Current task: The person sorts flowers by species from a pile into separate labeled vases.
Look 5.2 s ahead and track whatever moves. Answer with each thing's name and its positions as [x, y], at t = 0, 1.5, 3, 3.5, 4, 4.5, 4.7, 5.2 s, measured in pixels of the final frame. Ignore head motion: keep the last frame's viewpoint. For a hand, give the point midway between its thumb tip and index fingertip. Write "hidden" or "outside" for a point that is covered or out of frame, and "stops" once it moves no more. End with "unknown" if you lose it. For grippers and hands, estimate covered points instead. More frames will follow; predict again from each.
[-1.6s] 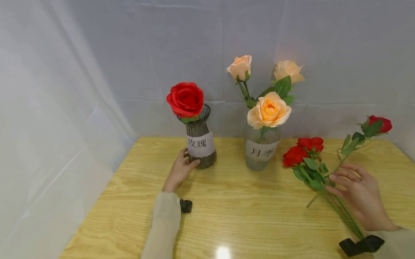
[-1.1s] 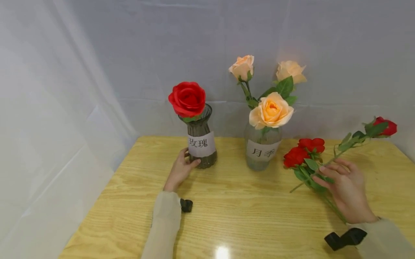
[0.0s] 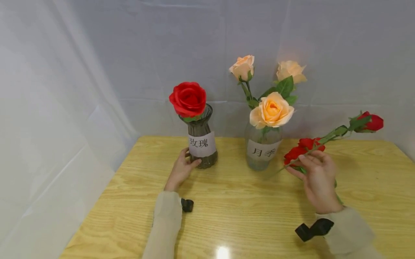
small dark red rosebud: [334, 135] [319, 132] [306, 128] [269, 90] [227, 72] [218, 61] [218, 54] [218, 90]
right hand: [295, 151] [266, 142] [231, 120] [217, 106] [200, 108] [199, 100] [201, 101] [201, 114]

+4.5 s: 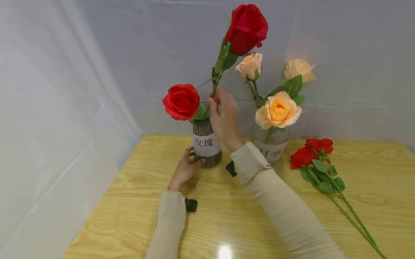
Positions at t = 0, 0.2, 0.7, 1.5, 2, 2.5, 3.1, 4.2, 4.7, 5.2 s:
small dark red rosebud: [224, 59] [224, 52] [223, 89] [212, 101] stops
right hand: [204, 100] [206, 100] [206, 113] [224, 142] [237, 151] [254, 158] [279, 161] [331, 171] [334, 180] [335, 194]

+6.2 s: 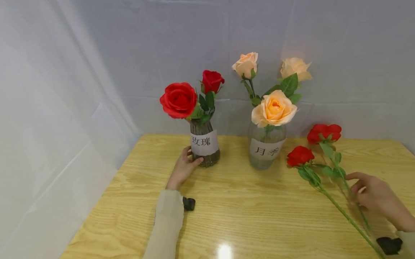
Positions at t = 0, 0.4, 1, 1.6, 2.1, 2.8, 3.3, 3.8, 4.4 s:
large red rose: [337, 167] [342, 160] [345, 157] [344, 160] [354, 159] [360, 150] [359, 147] [352, 143] [336, 142]
right hand: [339, 185] [333, 177] [338, 170] [337, 172] [335, 169] [330, 161] [322, 154] [309, 150] [289, 147]

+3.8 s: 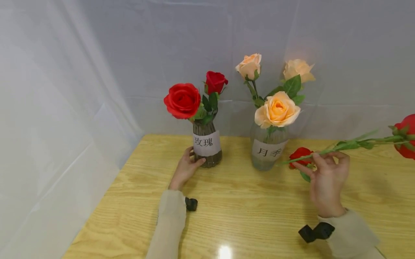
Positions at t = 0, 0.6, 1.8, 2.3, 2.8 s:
large red rose: [355, 144] [340, 143] [311, 143] [304, 144] [298, 135]
right hand: [312, 151] [292, 148] [249, 134] [239, 133] [231, 121]

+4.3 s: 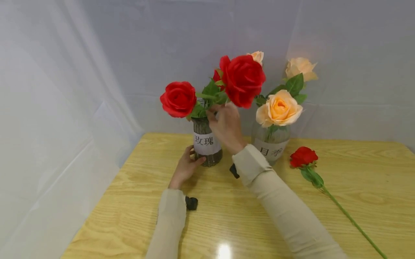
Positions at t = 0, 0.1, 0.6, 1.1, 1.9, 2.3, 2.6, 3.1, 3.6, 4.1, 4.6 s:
large red rose: hidden [226, 96] [231, 103] stops

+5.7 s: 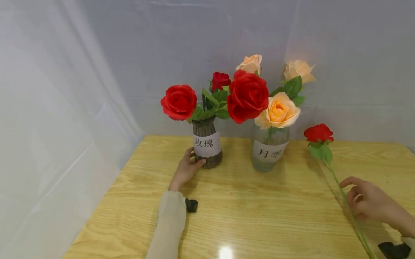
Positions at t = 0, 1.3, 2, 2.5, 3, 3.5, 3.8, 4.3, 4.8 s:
long-stemmed red rose: [336, 178] [341, 153] [352, 147] [356, 149] [356, 148] [351, 149] [350, 149] [343, 146] [334, 142]
right hand: [335, 194] [319, 166] [322, 161] [319, 160] [313, 156] [307, 153] [305, 151] [296, 145] [284, 139]

